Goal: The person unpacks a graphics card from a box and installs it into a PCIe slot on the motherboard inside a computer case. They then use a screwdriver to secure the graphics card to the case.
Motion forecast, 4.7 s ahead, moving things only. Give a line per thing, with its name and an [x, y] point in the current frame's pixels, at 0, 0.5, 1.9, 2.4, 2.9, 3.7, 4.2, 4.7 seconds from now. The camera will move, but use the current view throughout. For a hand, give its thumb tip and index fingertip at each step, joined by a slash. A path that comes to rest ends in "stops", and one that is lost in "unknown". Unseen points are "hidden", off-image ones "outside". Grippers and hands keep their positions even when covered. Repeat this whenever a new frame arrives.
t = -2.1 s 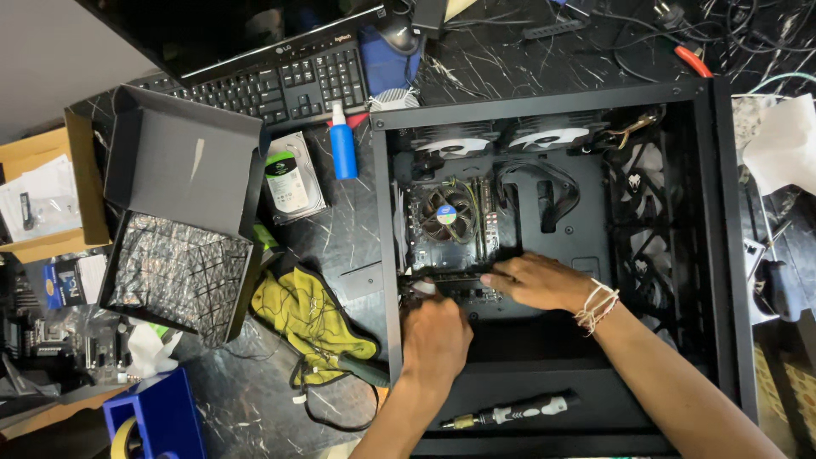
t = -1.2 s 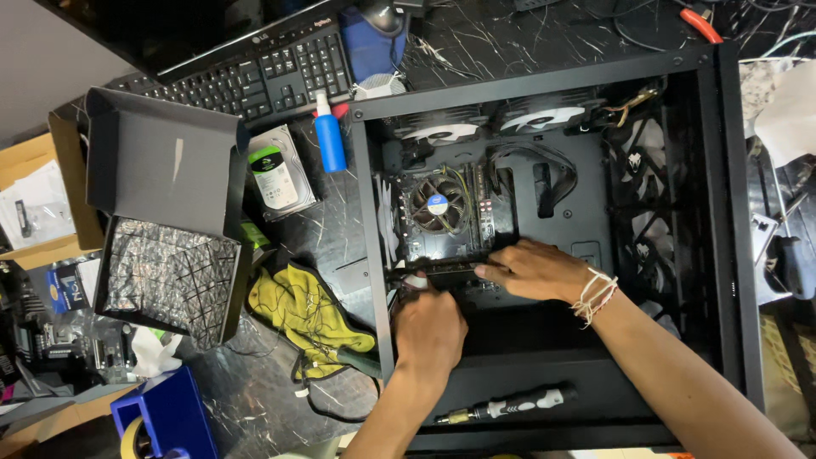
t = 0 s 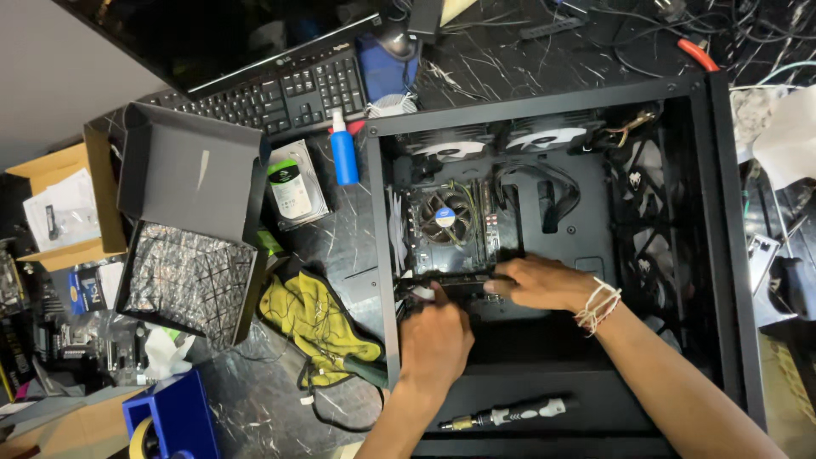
left hand: [453, 315]/[433, 284] [456, 315]/[457, 313] [464, 319]/[454, 301] [457, 315]/[438, 290] [446, 308]/[446, 313] [460, 307]/[452, 315] [471, 312]/[477, 309] [401, 355]/[415, 347]
right hand: [485, 286]/[508, 296] [484, 280]/[513, 295] [476, 288]/[500, 302] [485, 284]/[498, 300] [481, 283]/[498, 298] [491, 270]/[510, 291] [490, 299]/[477, 305] [431, 350]/[418, 342]

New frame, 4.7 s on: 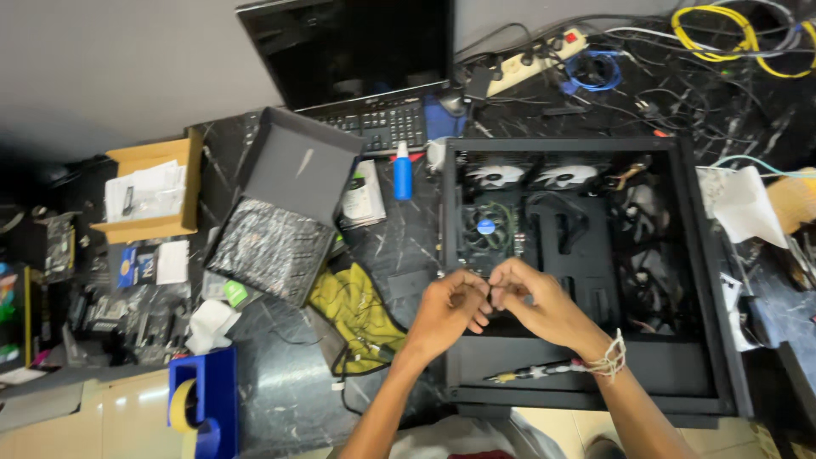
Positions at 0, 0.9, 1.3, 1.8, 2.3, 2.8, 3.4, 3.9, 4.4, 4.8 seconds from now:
small dark metal cover plate: [408, 284] [408, 284] [408, 284] [405, 285] [407, 303] [431, 291] [438, 292] stops
left hand: [481, 294]/[489, 293] [346, 319]/[359, 317] [388, 302]/[397, 283] [382, 310]/[388, 283] [410, 306]/[415, 294] [413, 309]/[408, 286] [433, 308]/[434, 292] [432, 308]/[430, 296] [435, 308]/[434, 303] [435, 307]/[435, 304]
right hand: [501, 296]/[492, 288] [395, 310]/[398, 294] [399, 329]/[408, 308] [430, 345]/[427, 333] [520, 395]/[498, 355] [507, 380]/[497, 359] [453, 294]/[453, 290] [449, 302]/[451, 301] [449, 304]/[453, 301] [460, 298]/[455, 294]

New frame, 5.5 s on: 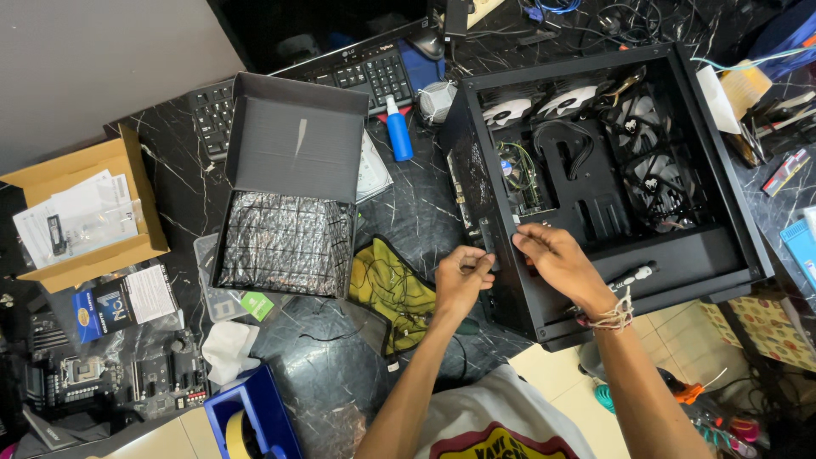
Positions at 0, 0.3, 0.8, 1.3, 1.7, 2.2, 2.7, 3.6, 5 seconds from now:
black and grey screwdriver: [622, 282] [622, 282] [622, 282] [605, 295] [610, 294] [605, 291] [603, 288] [610, 277] outside
left hand: [493, 258]/[488, 257] [491, 257]/[488, 258] [491, 248]/[497, 257] [588, 281]/[592, 280] [596, 264]/[598, 263] [588, 251]/[592, 247] [595, 282]/[598, 272] [591, 304]/[601, 289] outside
right hand: [522, 239]/[506, 237] [521, 237]/[509, 235] [539, 247]/[525, 243] [622, 307]/[610, 293] [627, 298]/[624, 290] [625, 291]/[619, 290] [627, 291]/[622, 291] [636, 272]/[630, 285] outside

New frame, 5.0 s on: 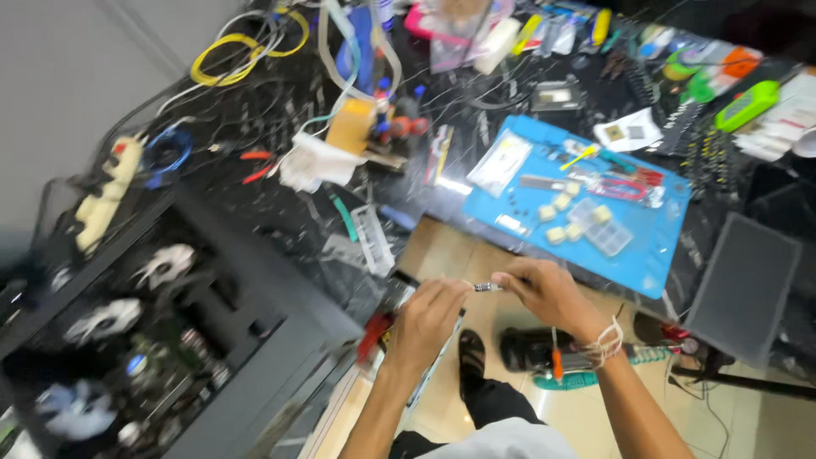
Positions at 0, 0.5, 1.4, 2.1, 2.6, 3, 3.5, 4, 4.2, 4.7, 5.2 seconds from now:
black and grey screwdriver: [497, 286] [572, 258] [583, 237] [584, 233] [582, 242] [584, 248] [574, 250] [570, 254] [571, 255] [575, 254] [555, 252]
small screw: hidden hidden [539, 214] [538, 223] [536, 229] [537, 234] [526, 241] [522, 245] [523, 245] [538, 232] [515, 228]
left hand: [468, 293]/[475, 291] [546, 247]/[548, 240] [538, 214]/[538, 213] [534, 229]/[532, 217] [532, 236]/[529, 223] [531, 239]/[529, 228] [526, 247]/[522, 231] [520, 247]/[518, 236] [524, 249]/[521, 238] [539, 234]/[542, 230] [511, 229]/[518, 227]
right hand: [495, 277]/[502, 290] [580, 253]/[567, 259] [589, 240]/[579, 240] [588, 239]/[580, 231] [586, 249]/[577, 240] [589, 256]/[579, 248] [579, 256]/[568, 248] [575, 259]/[565, 250] [576, 262]/[566, 253] [580, 262]/[569, 252] [564, 252]/[558, 269]

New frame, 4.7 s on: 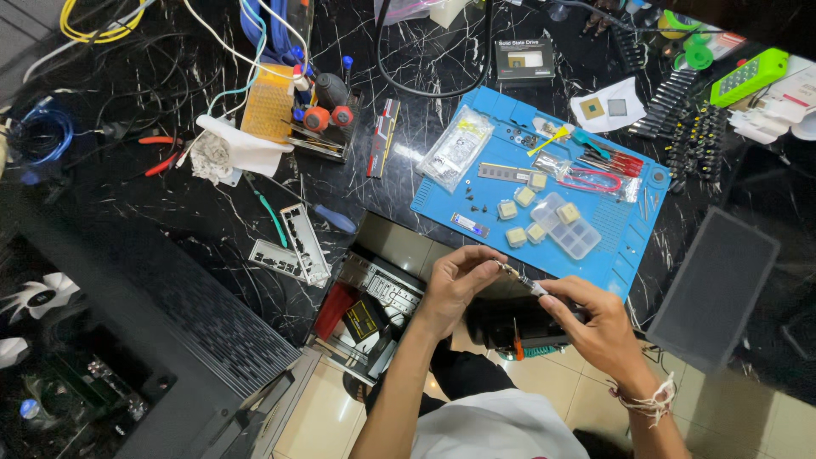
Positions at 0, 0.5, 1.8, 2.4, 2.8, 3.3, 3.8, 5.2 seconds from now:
black and grey screwdriver: [538, 289] [514, 290] outside outside outside outside outside outside
small screw: [496, 263] [467, 261] outside outside hidden hidden hidden hidden
left hand: [497, 266]/[502, 260] [462, 263]/[471, 259] outside outside outside outside outside outside
right hand: [543, 301]/[532, 285] [524, 292]/[516, 309] outside outside outside outside outside outside

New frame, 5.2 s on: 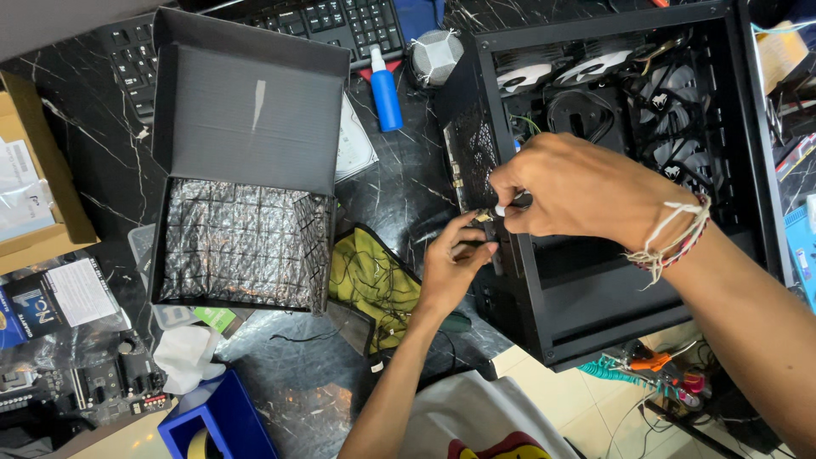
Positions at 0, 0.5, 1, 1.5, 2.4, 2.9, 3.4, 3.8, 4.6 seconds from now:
right hand: [512, 220]/[517, 214] [517, 218]/[525, 217] [516, 216]/[523, 213] [508, 219]/[513, 212] [508, 220]/[511, 207] [496, 225]/[501, 212] [496, 233]/[493, 219] [490, 226]/[488, 215] [482, 222]/[483, 206]

